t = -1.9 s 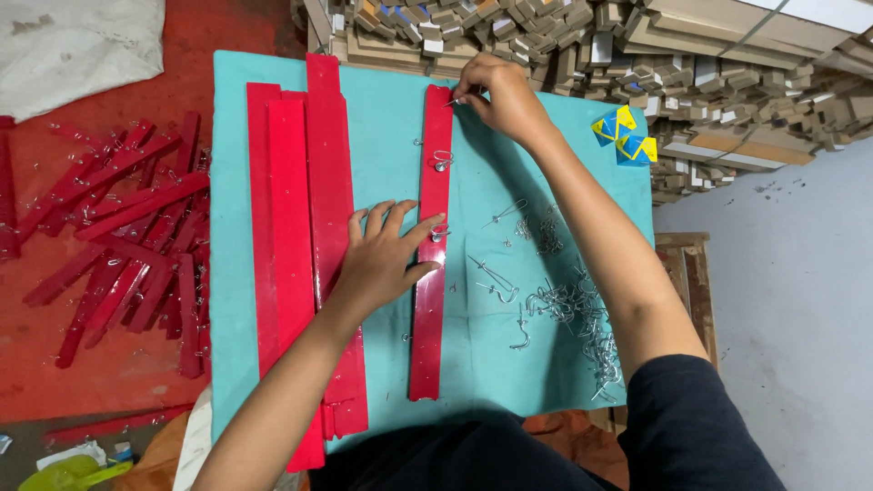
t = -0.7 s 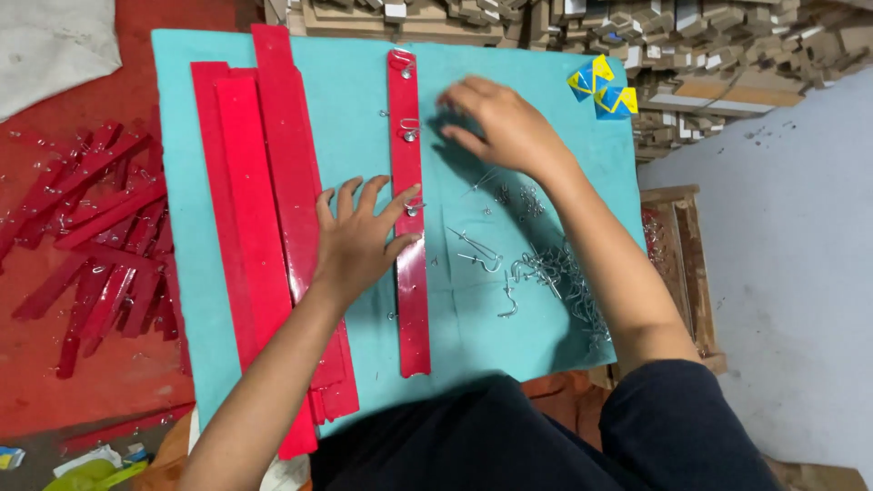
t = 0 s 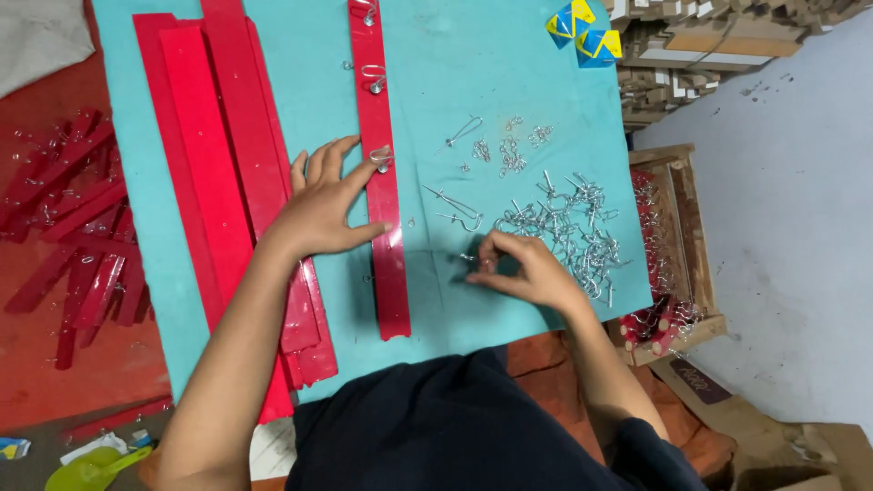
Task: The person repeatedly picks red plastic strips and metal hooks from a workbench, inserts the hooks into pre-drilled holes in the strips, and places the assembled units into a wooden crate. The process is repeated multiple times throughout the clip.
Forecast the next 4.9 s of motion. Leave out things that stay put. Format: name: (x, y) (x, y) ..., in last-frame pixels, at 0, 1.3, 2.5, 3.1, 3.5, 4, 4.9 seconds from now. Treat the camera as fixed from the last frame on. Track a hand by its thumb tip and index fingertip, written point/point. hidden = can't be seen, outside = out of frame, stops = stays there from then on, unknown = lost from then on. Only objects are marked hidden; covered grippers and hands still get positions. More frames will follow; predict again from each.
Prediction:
metal hook: (473, 259) (379, 248) stops
metal hook: (461, 220) (461, 220) (446, 216) (451, 266) (420, 292) (412, 314) (416, 314)
left hand: (386, 229)/(383, 157) (383, 267)/(377, 154) (383, 274)/(371, 154) (388, 277)/(374, 156) stops
right hand: (472, 280)/(479, 266) (403, 256)/(383, 259) (427, 244)/(433, 203) (447, 285)/(459, 287) (413, 317)/(420, 288) (413, 324)/(411, 325) (411, 324)/(408, 323)

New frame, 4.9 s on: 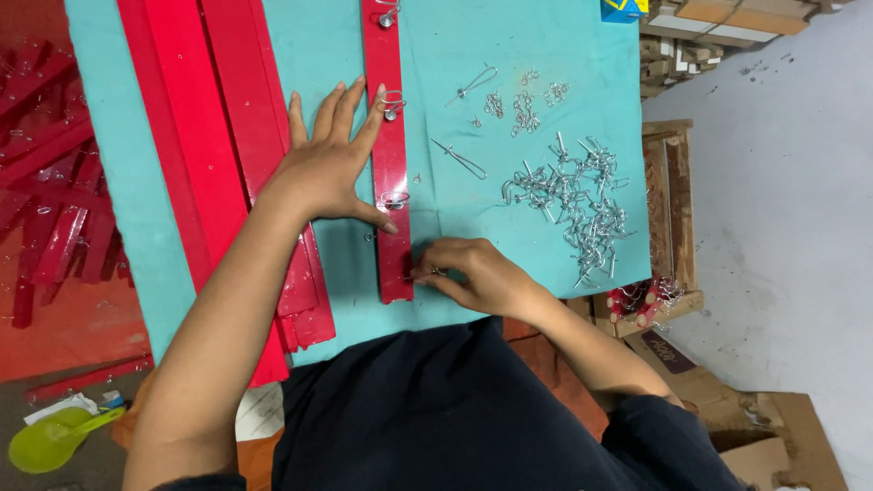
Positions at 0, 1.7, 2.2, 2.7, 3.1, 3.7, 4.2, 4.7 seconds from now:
red plastic strip with hooks: (389, 121) hidden (746, 214) (683, 267) (640, 272) (639, 277) hidden hidden
metal hook: (396, 202) hidden (789, 259) hidden hidden hidden hidden hidden
right hand: (421, 283)/(416, 282) (511, 219)/(488, 192) (703, 221)/(706, 195) (700, 268)/(692, 269) (644, 282)/(643, 278) (638, 291)/(635, 286) (658, 252)/(658, 231) (596, 231)/(587, 203)

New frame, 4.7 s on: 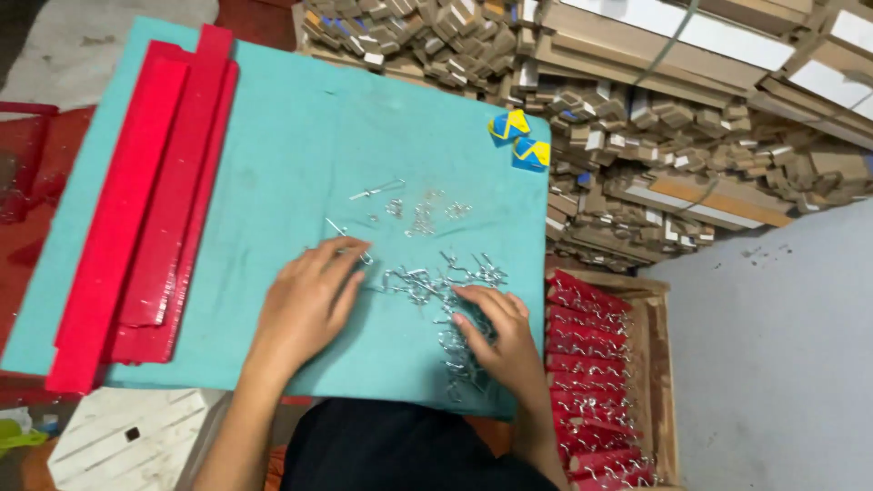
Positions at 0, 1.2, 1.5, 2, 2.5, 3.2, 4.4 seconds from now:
red plastic strip: (181, 169) (291, 191) (289, 192) (304, 205) stops
small metal screw eye: hidden hidden (420, 227) (376, 164) (327, 110) stops
left hand: (362, 281)/(367, 255) (294, 303)/(288, 247) (279, 256)/(278, 185) (320, 170)/(322, 91) (321, 176)/(318, 85) (320, 177)/(313, 81) (318, 177)/(310, 81)
right hand: (457, 321)/(454, 292) (415, 227)/(424, 209) (418, 232)/(418, 230) (380, 164)/(377, 157) (331, 110)/(327, 104) (330, 113)/(331, 112) (320, 116)/(330, 115)

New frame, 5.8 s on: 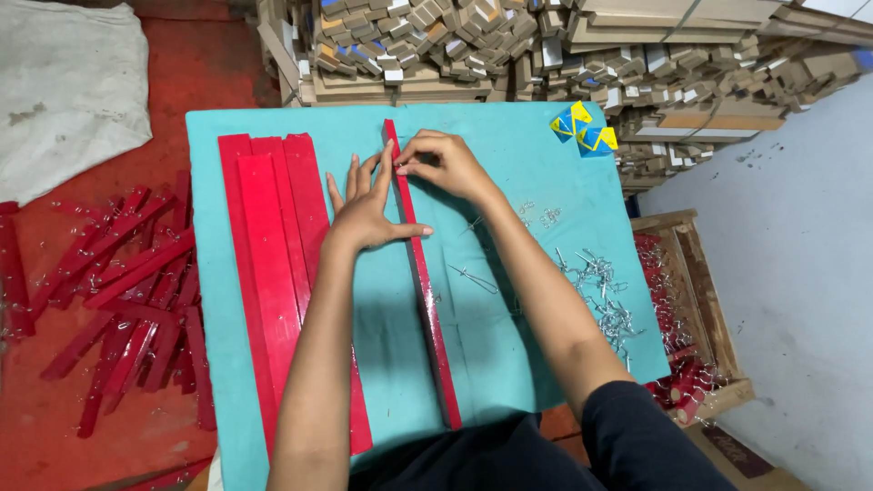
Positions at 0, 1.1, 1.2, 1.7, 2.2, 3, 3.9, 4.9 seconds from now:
red plastic strip: (420, 273) (420, 272) (421, 273) (416, 227) stops
small metal screw eye: (397, 166) (394, 165) (399, 163) (398, 148) (397, 131) stops
small metal screw eye: hidden hidden hidden (503, 237) (487, 263) (444, 318) (433, 319) (437, 323)
left hand: (433, 236)/(390, 141) (428, 236)/(388, 143) (429, 234)/(390, 143) (427, 181)/(396, 124) (451, 345)/(453, 252) (449, 358)/(453, 270) stops
right hand: (397, 172)/(402, 165) (395, 172)/(394, 159) (403, 173)/(405, 159) (503, 241)/(505, 235) (487, 265)/(485, 260) (446, 320)/(449, 317) (431, 323)/(440, 323) (436, 324)/(439, 322)

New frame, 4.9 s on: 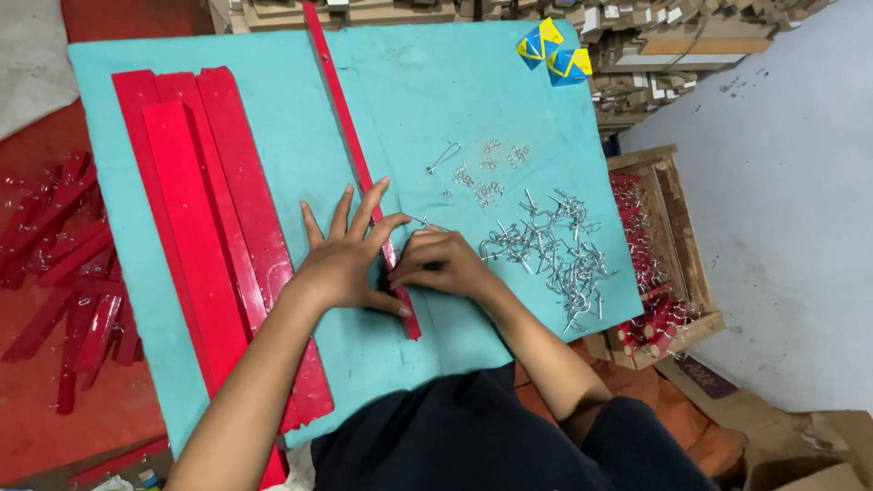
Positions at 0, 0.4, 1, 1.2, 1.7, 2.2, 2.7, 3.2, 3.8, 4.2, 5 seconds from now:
red plastic strip: (362, 170) (362, 169) (363, 169) (360, 166) (357, 165) (357, 167) (334, 182) (353, 195) (365, 205) (370, 212) (370, 212)
small metal screw eye: (325, 57) (326, 55) (328, 56) (325, 51) (319, 51) (314, 53) (276, 79) (302, 90) (314, 100) (314, 107) (314, 107)
small metal screw eye: (391, 280) (389, 278) (392, 278) (388, 274) (387, 273) hidden hidden hidden hidden (369, 314) (369, 314)
metal hook: hidden hidden hidden hidden hidden hidden (489, 244) (488, 239) (402, 183) (387, 189) (375, 194)
left hand: (406, 315)/(407, 220) (406, 314)/(408, 219) (404, 313)/(407, 219) (404, 313)/(407, 219) (402, 308)/(403, 216) (392, 311)/(391, 201) (366, 279)/(317, 162) (385, 292)/(342, 176) (388, 272)/(352, 179) (394, 270)/(358, 173) (392, 274)/(357, 173)
right hand: (390, 280)/(393, 278) (395, 281)/(390, 276) (387, 279)/(396, 275) (383, 280)/(395, 277) (381, 278)/(394, 274) (399, 290)/(396, 254) (495, 256)/(487, 239) (492, 253)/(492, 225) (423, 188)/(421, 179) (389, 193)/(383, 186) (385, 195)/(382, 197)

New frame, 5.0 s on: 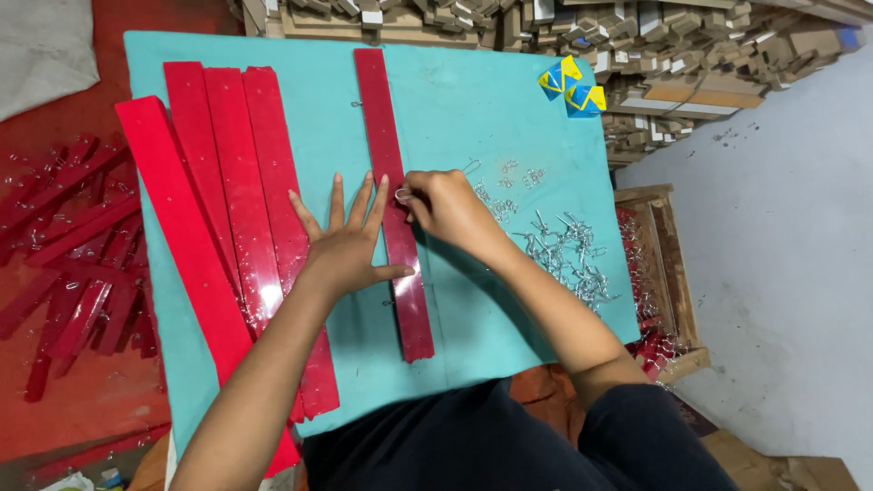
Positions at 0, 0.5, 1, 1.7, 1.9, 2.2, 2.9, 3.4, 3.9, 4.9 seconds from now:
bright red plastic strip: (205, 282) (205, 282) (205, 282) (197, 262) stops
metal hook: hidden hidden (435, 190) (421, 145) (419, 130) (416, 127) (410, 120) (411, 120) (397, 126) (399, 124)
left hand: (408, 277)/(386, 177) (410, 279)/(384, 180) (412, 282)/(388, 182) (411, 244)/(377, 133) stops
right hand: (409, 201)/(406, 202) (402, 205)/(398, 204) (440, 196)/(441, 189) (419, 154)/(417, 140) (414, 139)/(413, 132) (413, 131)/(412, 131) (409, 128)/(412, 129) (409, 128)/(410, 131) (399, 127)/(400, 133) (392, 133)/(396, 129)

